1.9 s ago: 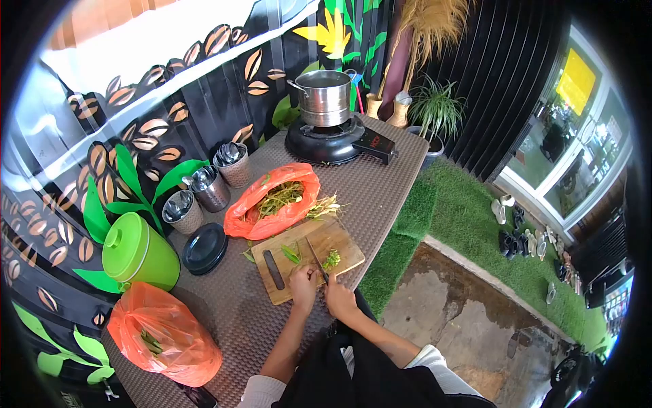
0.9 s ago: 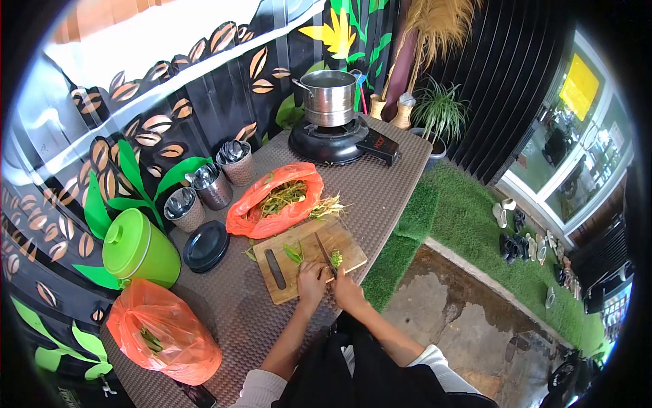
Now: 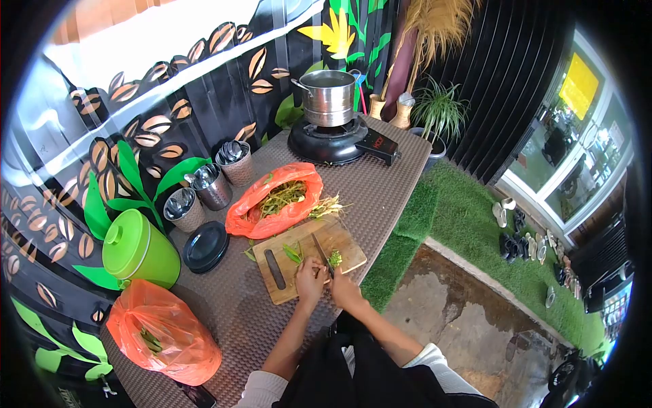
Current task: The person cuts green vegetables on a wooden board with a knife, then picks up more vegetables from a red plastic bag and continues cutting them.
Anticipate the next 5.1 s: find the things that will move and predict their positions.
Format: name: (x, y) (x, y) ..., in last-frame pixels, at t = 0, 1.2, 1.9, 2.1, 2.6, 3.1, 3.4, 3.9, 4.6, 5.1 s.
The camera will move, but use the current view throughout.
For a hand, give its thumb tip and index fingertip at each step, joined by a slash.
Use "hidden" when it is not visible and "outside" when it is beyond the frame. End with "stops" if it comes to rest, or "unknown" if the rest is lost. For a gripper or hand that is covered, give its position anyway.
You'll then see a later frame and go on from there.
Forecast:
green vegetable pod: (290, 255) (290, 255) (290, 255) (290, 255) (290, 255) (295, 257) (298, 258) (315, 269) stops
left hand: (323, 266)/(319, 262) (318, 270)/(317, 266) (317, 268)/(314, 263) (316, 268)/(313, 264) (314, 266)/(314, 264) (296, 257)/(299, 254) (298, 255)/(300, 253) (320, 266)/(318, 264) (318, 269)/(318, 264) (316, 266)/(311, 256)

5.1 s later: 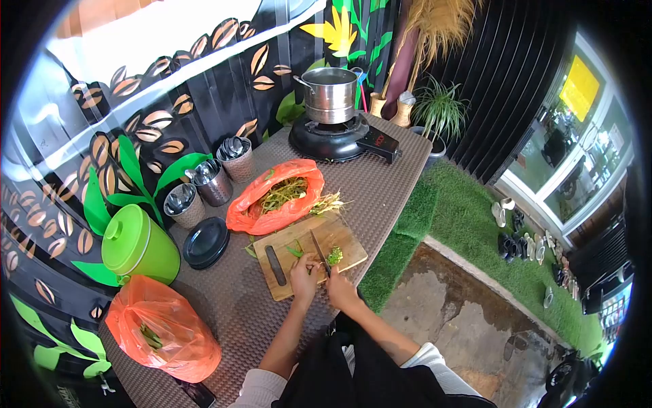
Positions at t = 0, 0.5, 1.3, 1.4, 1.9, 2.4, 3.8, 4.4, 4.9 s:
left hand: (317, 262)/(312, 252) (316, 263)/(315, 260) (313, 265)/(312, 259) (314, 264)/(312, 259) (313, 267)/(313, 262) (322, 262)/(321, 259) (319, 268)/(318, 266) stops

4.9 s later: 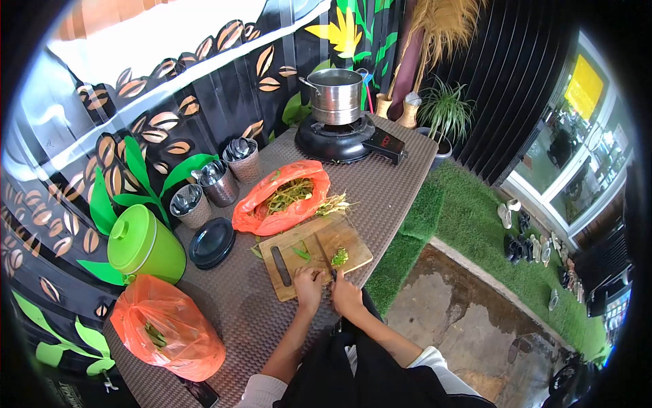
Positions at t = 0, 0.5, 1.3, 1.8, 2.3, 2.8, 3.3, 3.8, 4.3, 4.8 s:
left hand: (323, 271)/(320, 269) (330, 262)/(327, 261) (326, 263)/(324, 263) (325, 265)/(324, 263) (324, 266)/(322, 263) (322, 264)/(322, 263) (325, 264)/(324, 260) (324, 263)/(321, 258) (303, 255)/(308, 249) (304, 252)/(305, 251)
right hand: (332, 282)/(342, 273) (336, 274)/(346, 266) (334, 273)/(342, 269) (332, 275)/(340, 272) (328, 276)/(337, 273) (328, 273)/(335, 271) (335, 271)/(338, 267) stops

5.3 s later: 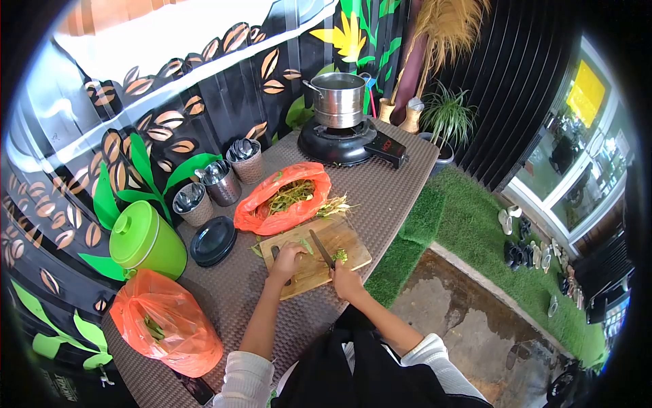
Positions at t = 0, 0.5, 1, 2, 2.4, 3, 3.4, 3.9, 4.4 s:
green vegetable pod: (302, 254) (300, 253) (302, 258) (321, 273) (320, 270) (317, 272) (316, 272) (314, 273) (320, 271)
left hand: (301, 253)/(305, 250) (302, 250)/(300, 247) (311, 255)/(308, 251) (327, 266)/(325, 263) (323, 266)/(322, 262) (320, 267)/(320, 265) (321, 267)/(319, 265) (320, 268)/(320, 267) (325, 266)/(324, 263)

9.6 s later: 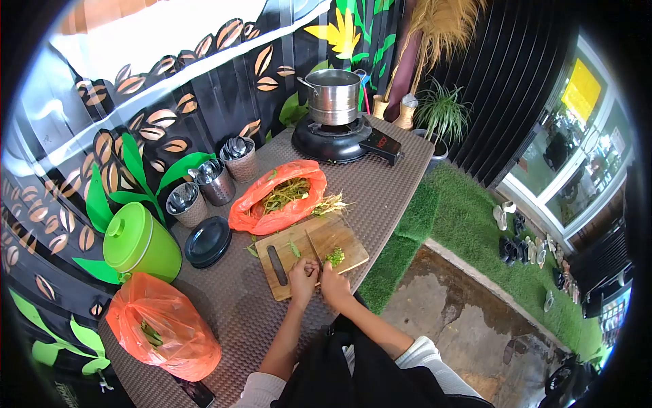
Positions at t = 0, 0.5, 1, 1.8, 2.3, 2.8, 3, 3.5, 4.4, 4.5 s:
green vegetable pod: (295, 250) (295, 250) (295, 250) (295, 250) (295, 244) (315, 265) (315, 267) (317, 272) stops
left hand: (316, 265)/(313, 262) (315, 267)/(311, 263) (313, 266)/(311, 264) (300, 258)/(298, 253) (293, 243)/(293, 242) (321, 263)/(320, 259) (321, 262)/(320, 259) (320, 265)/(321, 261) (319, 266)/(315, 262) (319, 267)/(316, 264)
right hand: (324, 273)/(329, 270) (326, 272)/(330, 266) (326, 271)/(332, 267) (330, 268)/(337, 265) (324, 275)/(333, 271) (333, 268)/(341, 264) (334, 267)/(341, 263) (328, 265)/(334, 261) (327, 269)/(333, 264) (324, 274)/(331, 269)

